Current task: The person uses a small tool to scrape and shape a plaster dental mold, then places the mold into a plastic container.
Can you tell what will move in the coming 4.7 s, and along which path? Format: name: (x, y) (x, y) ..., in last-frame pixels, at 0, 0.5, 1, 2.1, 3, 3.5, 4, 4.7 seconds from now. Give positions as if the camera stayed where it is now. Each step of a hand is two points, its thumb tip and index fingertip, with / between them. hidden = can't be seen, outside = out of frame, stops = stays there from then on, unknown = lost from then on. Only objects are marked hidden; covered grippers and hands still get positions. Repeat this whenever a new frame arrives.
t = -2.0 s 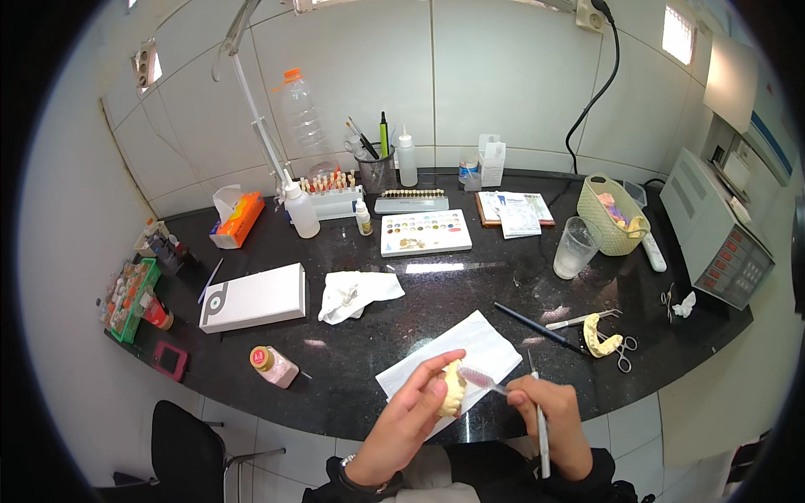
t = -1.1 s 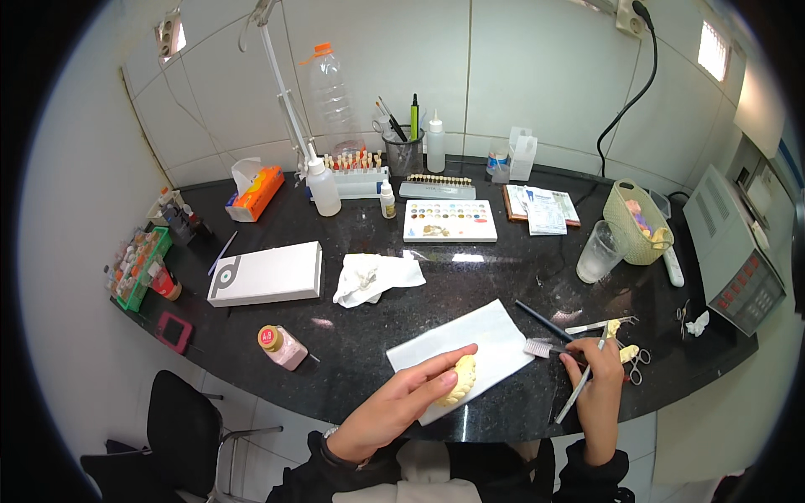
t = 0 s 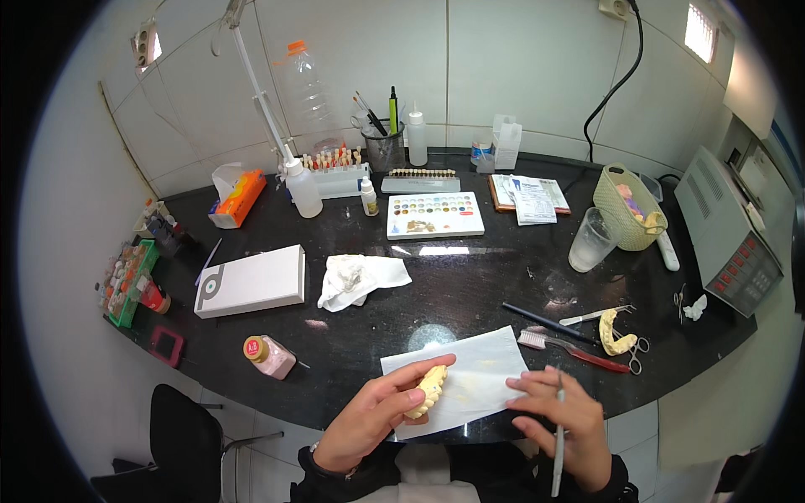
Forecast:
yellow plaster dental mold: (429, 390) (454, 402) (463, 387) (440, 392) (447, 407) stops
metal scalpel: (558, 440) (521, 409) (531, 411) (546, 396) (525, 403) (521, 405) stops
left hand: (428, 391)/(448, 362) (455, 389)/(470, 362) (451, 394)/(455, 368) (448, 406)/(437, 373) (458, 421)/(450, 388) stops
right hand: (518, 421)/(517, 402) (475, 406)/(471, 378) (483, 395)/(488, 370) (534, 386)/(506, 389) (487, 401)/(487, 405) (485, 406)/(483, 411) stops

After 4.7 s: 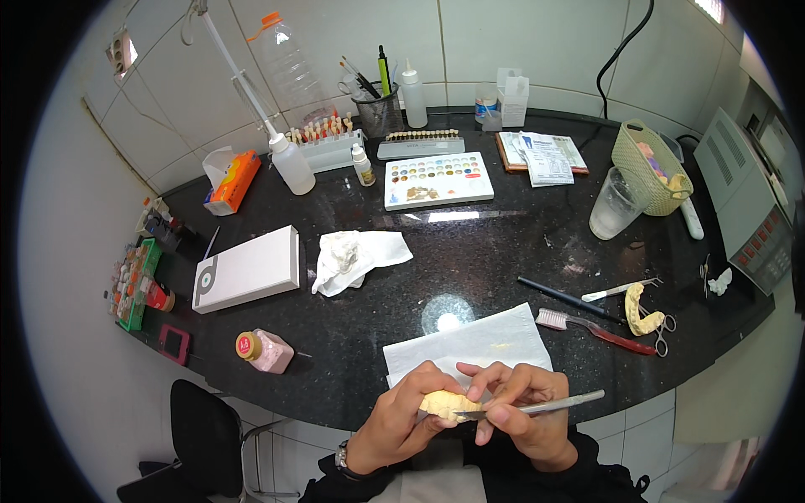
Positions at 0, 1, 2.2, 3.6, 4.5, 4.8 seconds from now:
yellow plaster dental mold: (449, 405) (448, 404) (450, 407) (410, 389) (391, 376) (392, 371)
metal scalpel: (535, 406) (538, 411) (546, 413) (641, 437) (668, 186) (677, 190)
thick yellow plaster dental mold: (679, 182) (679, 182) (679, 182) (679, 182) (656, 186) (662, 189)
left hand: (460, 419)/(455, 383) (459, 418)/(455, 384) (459, 419)/(455, 386) (425, 401)/(420, 373) (403, 386)/(389, 362) (401, 381)/(390, 358)
right hand: (492, 408)/(489, 410) (488, 412)/(491, 412) (490, 416)/(500, 418) (606, 396)/(598, 383) (661, 191)/(656, 176) (664, 192)/(659, 178)

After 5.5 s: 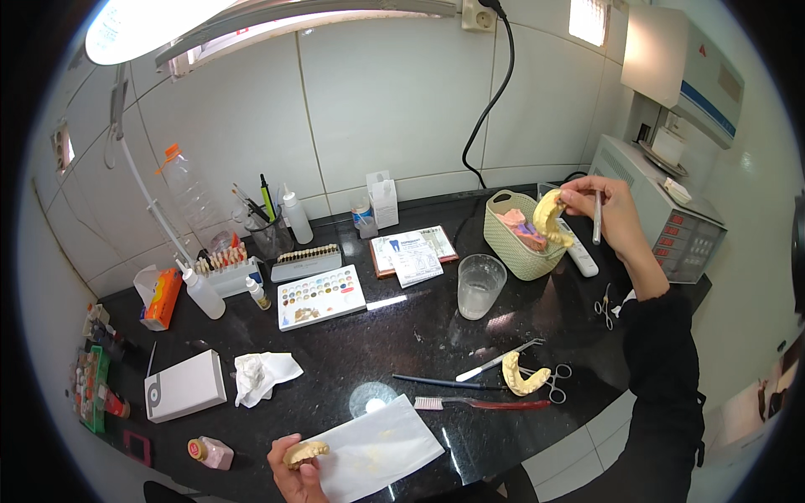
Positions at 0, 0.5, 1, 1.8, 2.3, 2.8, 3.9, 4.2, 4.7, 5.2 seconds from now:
yellow plaster dental mold: (306, 453) (319, 462) (318, 463) (305, 454) (308, 466) (305, 461) (307, 469) (310, 471) (307, 467) (310, 464)
metal scalpel: (597, 215) (493, 405) (487, 410) (606, 216) (572, 224) (589, 206) (568, 281) (568, 294) (555, 330) (625, 302)
thick yellow plaster dental mold: (550, 218) (419, 444) (419, 445) (572, 204) (546, 223) (565, 198) (543, 286) stops
green plastic basket: (523, 240) (523, 240) (523, 240) (523, 240) (523, 240) (523, 240) (521, 238) (526, 245) (540, 271) (541, 282)
left hand: (313, 461)/(305, 439) (342, 480)/(334, 457) (330, 475)/(327, 458) (317, 470)/(308, 453) (315, 484)/(306, 470) (312, 480)/(303, 464) (338, 486)/(323, 469) (342, 487)/(325, 470) (332, 480)/(320, 465) (323, 474)/(313, 460)
right hand: (566, 192)/(563, 191) (432, 417)/(417, 399) (430, 424)/(423, 407) (588, 189)/(586, 185) (553, 211)/(553, 205) (574, 186)/(572, 182) (552, 264)/(556, 253) (559, 271)/(565, 263) (549, 306)/(554, 295) (616, 269)/(617, 253)

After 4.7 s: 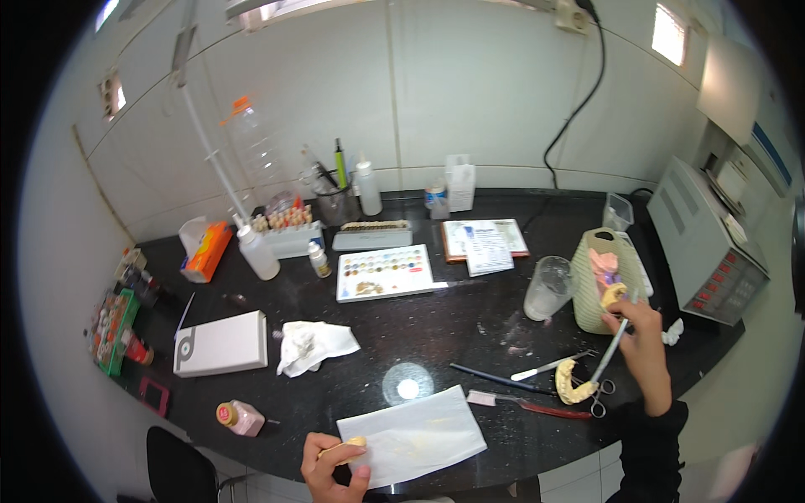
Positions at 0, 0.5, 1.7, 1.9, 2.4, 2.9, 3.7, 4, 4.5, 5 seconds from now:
metal scalpel: (611, 346) (682, 332) (625, 374) stops
thick yellow plaster dental mold: (614, 296) (614, 296) (614, 296) (614, 296) (605, 308) (623, 278) stops
left hand: (368, 464)/(360, 447) (358, 456)/(350, 441) (351, 455)/(348, 441) (350, 454)/(348, 440) (345, 455)/(344, 441) (344, 453)/(342, 439) (346, 456)/(345, 442) stops
right hand: (608, 321)/(615, 311) (676, 297)/(680, 282) (639, 356)/(638, 349) (643, 356)/(641, 341) (608, 323)/(598, 304) (625, 285)/(620, 261) (684, 317)/(683, 294) (727, 346)/(730, 327) outside/(651, 482) outside/(594, 494)

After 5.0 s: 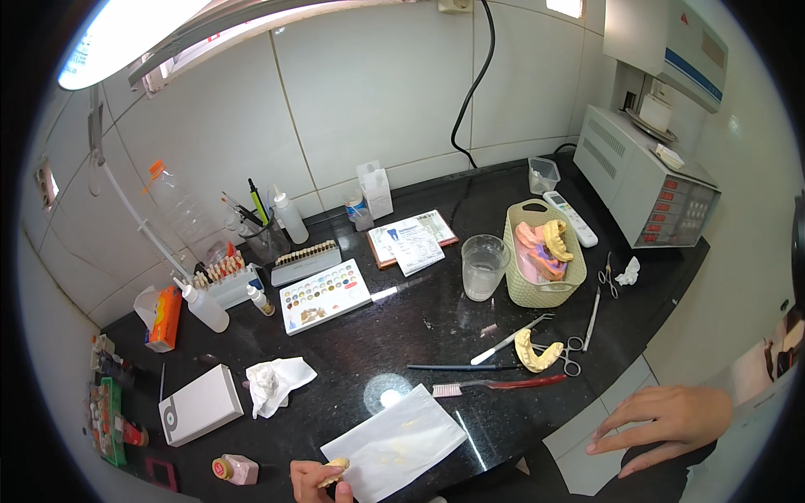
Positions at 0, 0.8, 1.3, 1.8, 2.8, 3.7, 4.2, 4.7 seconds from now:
green plastic basket: (543, 259) (543, 259) (543, 252) (526, 216) (531, 217) stops
right hand: (619, 478)/(592, 453) (631, 332)/(634, 286) (568, 286)/(569, 271) (552, 242)/(552, 229) (575, 239)/(579, 225) (612, 260)/(618, 228) (561, 355)/(569, 342) (539, 358)/(546, 347)

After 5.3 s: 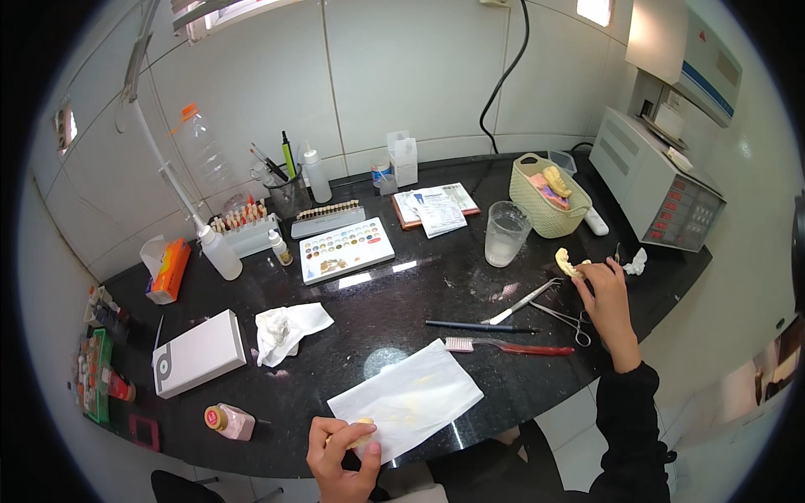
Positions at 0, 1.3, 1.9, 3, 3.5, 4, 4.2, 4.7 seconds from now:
yellow plaster dental mold: (361, 431) (357, 432) (350, 430) (350, 432) (357, 436) (349, 433) stops
dark blue brush pen: (481, 327) (481, 327) (478, 327) (418, 262) stops
metal tweezers: (521, 302) (521, 302) (521, 302) (521, 302) (521, 302) (521, 302) (516, 306) (487, 298)
left hand: (375, 441)/(368, 428) (370, 440)/(361, 425) (362, 437)/(347, 421) (367, 438)/(353, 422) (370, 442)/(361, 428) (362, 439)/(349, 426) (357, 439)/(346, 425) (361, 450)/(346, 430)
right hand: (578, 281)/(582, 272) (609, 264)/(609, 252) (519, 336)/(518, 323) (428, 269)/(447, 266) (596, 326)/(598, 314) (565, 305)/(566, 293) (538, 299)/(534, 292) (516, 287)/(513, 272)

